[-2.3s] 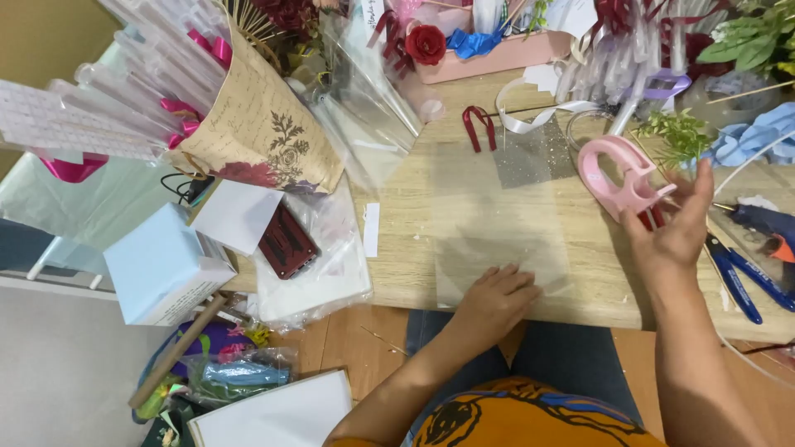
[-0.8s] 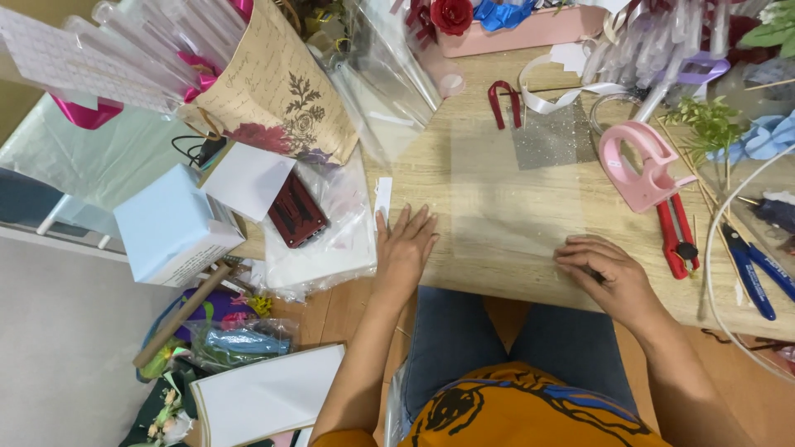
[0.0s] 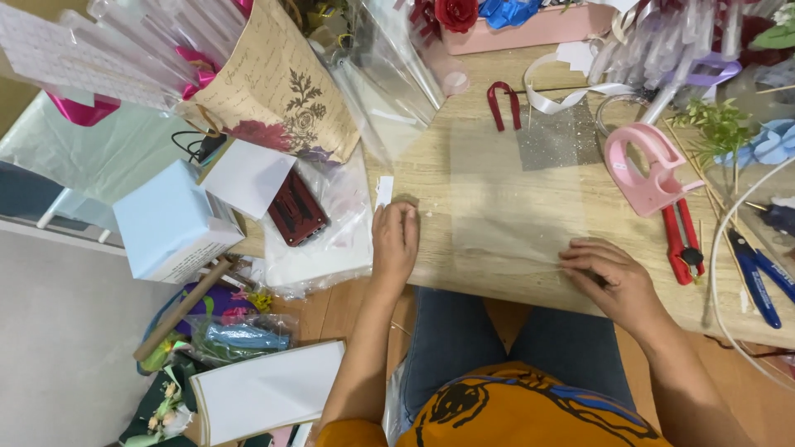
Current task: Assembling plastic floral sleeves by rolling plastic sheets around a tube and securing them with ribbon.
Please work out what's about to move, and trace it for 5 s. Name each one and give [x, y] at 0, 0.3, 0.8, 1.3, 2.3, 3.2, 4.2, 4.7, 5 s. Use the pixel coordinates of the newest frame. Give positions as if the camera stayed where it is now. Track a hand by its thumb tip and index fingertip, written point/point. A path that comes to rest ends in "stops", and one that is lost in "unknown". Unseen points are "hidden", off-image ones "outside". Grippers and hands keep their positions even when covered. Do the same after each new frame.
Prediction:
left hand: [410, 213]/[414, 215] [406, 202]/[405, 209] [445, 246]/[462, 231] [460, 233]/[459, 231] [458, 228]/[459, 228] [462, 264]/[473, 266] [456, 265]/[470, 258] [458, 258]/[466, 260] [466, 261]/[461, 262]

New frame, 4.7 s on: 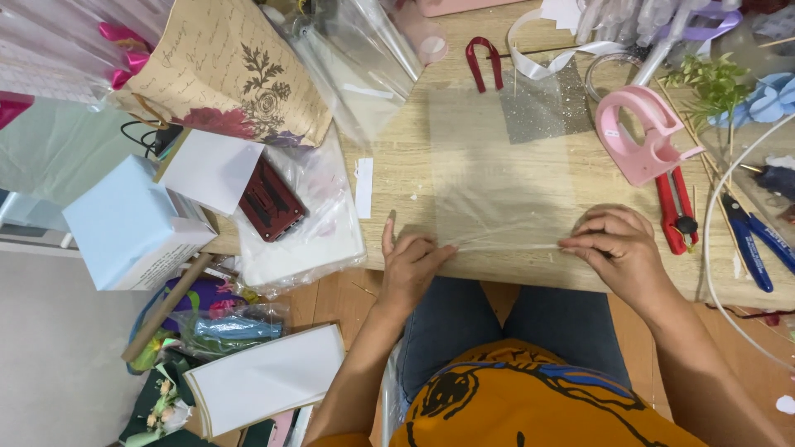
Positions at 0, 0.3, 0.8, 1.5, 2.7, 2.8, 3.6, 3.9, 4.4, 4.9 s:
left hand: [445, 245]/[454, 248] [454, 248]/[448, 249] [449, 246]/[448, 256] [453, 252]/[451, 258] [462, 250]/[466, 255] [462, 249]/[468, 254] [456, 246]/[462, 246] [460, 242]/[461, 241] [441, 245]/[459, 246] [443, 232]/[453, 243]

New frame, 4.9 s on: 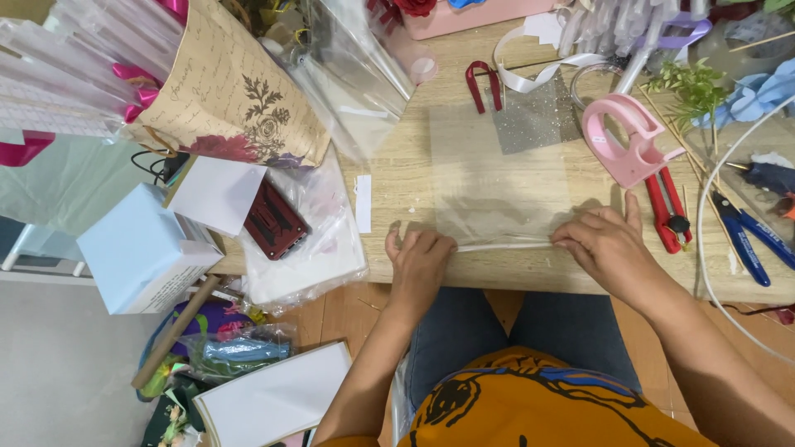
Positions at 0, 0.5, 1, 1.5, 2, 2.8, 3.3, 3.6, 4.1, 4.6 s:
left hand: [440, 243]/[450, 253] [429, 255]/[452, 255] [429, 248]/[447, 257] [433, 249]/[448, 254] [446, 246]/[458, 257] [447, 246]/[462, 251] [484, 245]/[487, 245] [481, 240]/[485, 240] [486, 246]/[494, 237] [488, 236]/[494, 220]
right hand: [562, 249]/[557, 244] [554, 251]/[556, 242] [564, 246]/[556, 246] [556, 243]/[549, 244] [550, 243]/[547, 240] [550, 242]/[548, 238] [548, 235]/[547, 228] [534, 247]/[529, 228] [515, 257]/[510, 227] [513, 254]/[502, 226]

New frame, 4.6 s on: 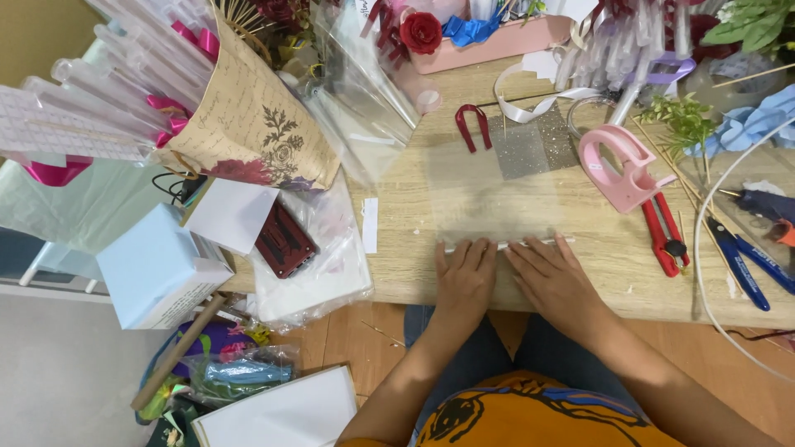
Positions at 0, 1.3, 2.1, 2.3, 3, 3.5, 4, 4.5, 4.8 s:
clear plastic sheet: [496, 197] [494, 191] [498, 219] [498, 216] [498, 214] [497, 207] [494, 206] [492, 202] [490, 200]
dark red ribbon loop: [473, 127] [473, 127] [481, 158] stops
left hand: [491, 258]/[496, 244] [483, 240]/[488, 228] [495, 277]/[496, 264] [498, 274]/[495, 258] [506, 275]/[493, 249] [508, 276]/[492, 246] [509, 272]/[485, 238] [507, 263]/[482, 230] [507, 255]/[481, 223]
right hand: [515, 277]/[504, 250] [507, 230]/[501, 226] [517, 285]/[510, 273] [514, 288]/[502, 271] [518, 280]/[503, 260] [513, 271]/[500, 251] [512, 260]/[499, 239] [510, 249]/[498, 230] [511, 247]/[498, 229]

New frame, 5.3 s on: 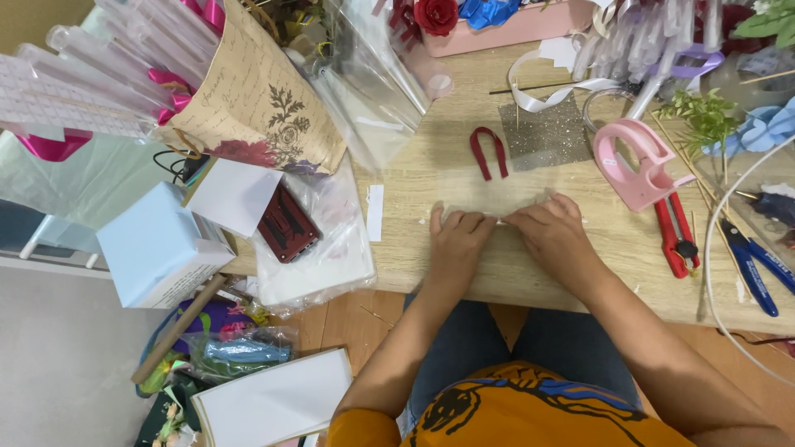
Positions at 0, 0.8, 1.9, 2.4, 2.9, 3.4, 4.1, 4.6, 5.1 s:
clear plastic sheet: [499, 202] [503, 221] [487, 212] [502, 204] [509, 200] [511, 210] [506, 218] [514, 220] [514, 216]
dark red ribbon loop: [488, 151] [491, 174] [483, 185] [550, 175] hidden hidden [523, 228] [533, 233] [544, 238]
left hand: [485, 231]/[492, 221] [483, 243]/[493, 236] [498, 238]/[473, 215] [508, 208]/[514, 202] [510, 212]/[518, 209] [517, 223]/[523, 214] [511, 228]/[516, 220] [520, 224]/[522, 217] [516, 228]/[517, 224]
right hand: [520, 227]/[509, 220] [512, 248]/[509, 240] [510, 226]/[508, 221] [514, 226]/[508, 214] [511, 219]/[513, 174] [498, 237]/[506, 188] [498, 242]/[505, 202] [505, 240]/[512, 202] [532, 220]/[516, 202]

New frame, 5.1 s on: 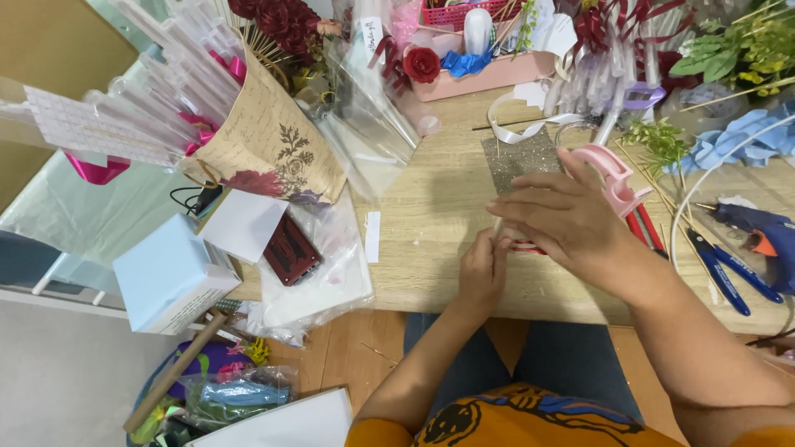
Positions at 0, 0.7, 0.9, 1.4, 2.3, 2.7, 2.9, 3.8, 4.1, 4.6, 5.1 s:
clear plastic sheet: [498, 228] [489, 230] [436, 223] [462, 221] [482, 230] [495, 236] [494, 238] [500, 258] [501, 255] [489, 248] [491, 247]
dark red ribbon loop: [527, 247] [514, 243] [475, 187] [475, 172] [487, 178] [497, 183] [497, 193] [493, 210] [496, 209] [484, 202] [478, 202]
left hand: [503, 242]/[505, 240] [500, 241]/[497, 248] [443, 214]/[445, 204] [437, 216]/[420, 210] [442, 226]/[398, 216] [439, 234]/[428, 215] [435, 238]/[433, 230] [434, 254]/[434, 249] [433, 252]/[434, 248] [436, 246]/[435, 240] [430, 246]/[429, 240]
right hand: [511, 227]/[495, 210] [492, 223]/[480, 205] [580, 192]/[588, 159] [526, 227]/[523, 220] [531, 231]/[532, 215] [544, 234]/[545, 221] [546, 232]/[545, 225] [554, 258]/[549, 242] [559, 260]/[547, 234] [523, 255]/[515, 249] [549, 237]/[559, 208]

